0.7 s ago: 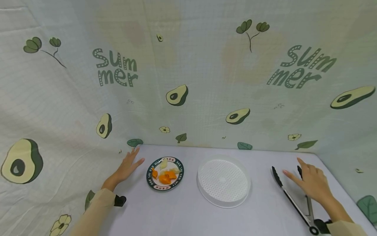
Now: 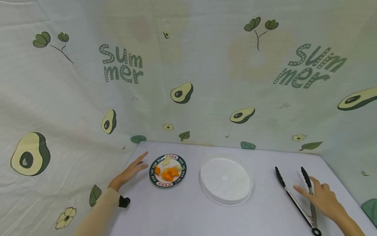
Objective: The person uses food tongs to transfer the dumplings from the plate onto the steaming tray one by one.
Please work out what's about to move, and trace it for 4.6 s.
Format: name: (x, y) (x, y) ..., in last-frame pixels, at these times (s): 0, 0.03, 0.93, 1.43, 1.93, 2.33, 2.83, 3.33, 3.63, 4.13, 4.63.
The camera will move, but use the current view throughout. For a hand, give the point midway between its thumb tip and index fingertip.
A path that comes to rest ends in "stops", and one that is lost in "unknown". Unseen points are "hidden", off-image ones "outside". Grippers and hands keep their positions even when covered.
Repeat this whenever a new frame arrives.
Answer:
black-tipped metal food tongs: (302, 199) (302, 199) (302, 199) (302, 199) (304, 196) (301, 189) (278, 180) (249, 172) (232, 170) (214, 170) (204, 170)
left hand: (146, 159) (147, 160) (153, 169) stops
right hand: (311, 185) (311, 186) (306, 193) (306, 195) (308, 191) (304, 182) (277, 174) (246, 168) (229, 167) (208, 168) (199, 170)

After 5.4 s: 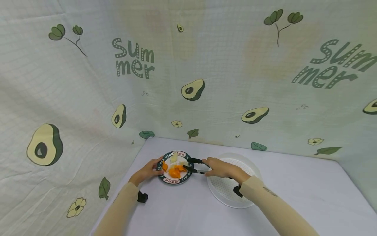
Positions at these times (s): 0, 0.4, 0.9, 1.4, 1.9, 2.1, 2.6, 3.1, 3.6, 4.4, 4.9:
black-tipped metal food tongs: (210, 168) (208, 168) (207, 169) (209, 168) (216, 168) (224, 168) (241, 171) (254, 174) (260, 175) (259, 171) (247, 170)
pale yellow dumpling: (184, 164) (184, 164) (184, 163) (184, 161) (191, 156) (197, 155) (213, 156) (227, 160) (233, 161) stops
right hand: (204, 170) (202, 169) (201, 171) (203, 168) (212, 166) (219, 167) (237, 169) (250, 172) (257, 175) (255, 169) (244, 167)

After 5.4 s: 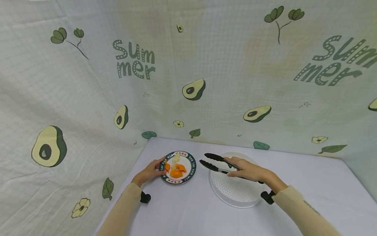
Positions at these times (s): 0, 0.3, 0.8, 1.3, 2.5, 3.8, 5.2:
black-tipped metal food tongs: (232, 169) (221, 170) (211, 172) (207, 172) (209, 170) (239, 173) (253, 177)
orange dumpling: (181, 168) (181, 168) (181, 168) (181, 168) (184, 163) (210, 161) (225, 165)
right hand: (227, 168) (217, 169) (205, 172) (201, 173) (203, 171) (235, 171) (248, 177)

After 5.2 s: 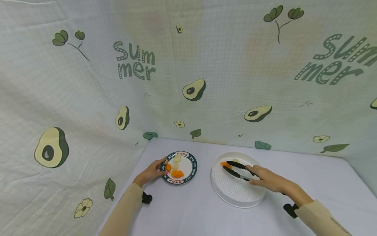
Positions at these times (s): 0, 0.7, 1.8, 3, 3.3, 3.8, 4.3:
black-tipped metal food tongs: (254, 177) (246, 172) (210, 174) (203, 177) (202, 177) (204, 176) (213, 174)
orange dumpling: (177, 174) (177, 174) (177, 174) (177, 174) (178, 173) (178, 171) (185, 167)
right hand: (249, 177) (243, 170) (205, 174) (197, 178) (197, 179) (199, 177) (207, 174)

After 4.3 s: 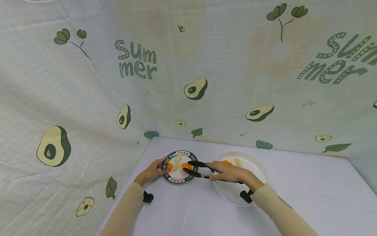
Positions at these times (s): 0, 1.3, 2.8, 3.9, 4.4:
black-tipped metal food tongs: (214, 173) (249, 176) (253, 183) (241, 171) (226, 167)
orange dumpling: (187, 167) (219, 164) (223, 173) (224, 177) (224, 177)
right hand: (208, 174) (244, 175) (248, 185) (237, 170) (222, 166)

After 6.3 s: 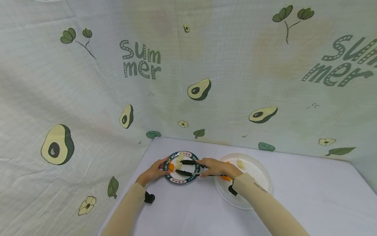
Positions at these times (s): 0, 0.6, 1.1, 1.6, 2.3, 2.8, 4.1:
black-tipped metal food tongs: (204, 170) (207, 172) (205, 170) (204, 170) (205, 171) (208, 169) (231, 170)
pale yellow dumpling: (178, 167) (178, 167) (178, 167) (180, 166) (181, 167) (182, 165) (201, 162)
right hand: (199, 171) (201, 173) (199, 172) (198, 171) (199, 172) (202, 171) (225, 170)

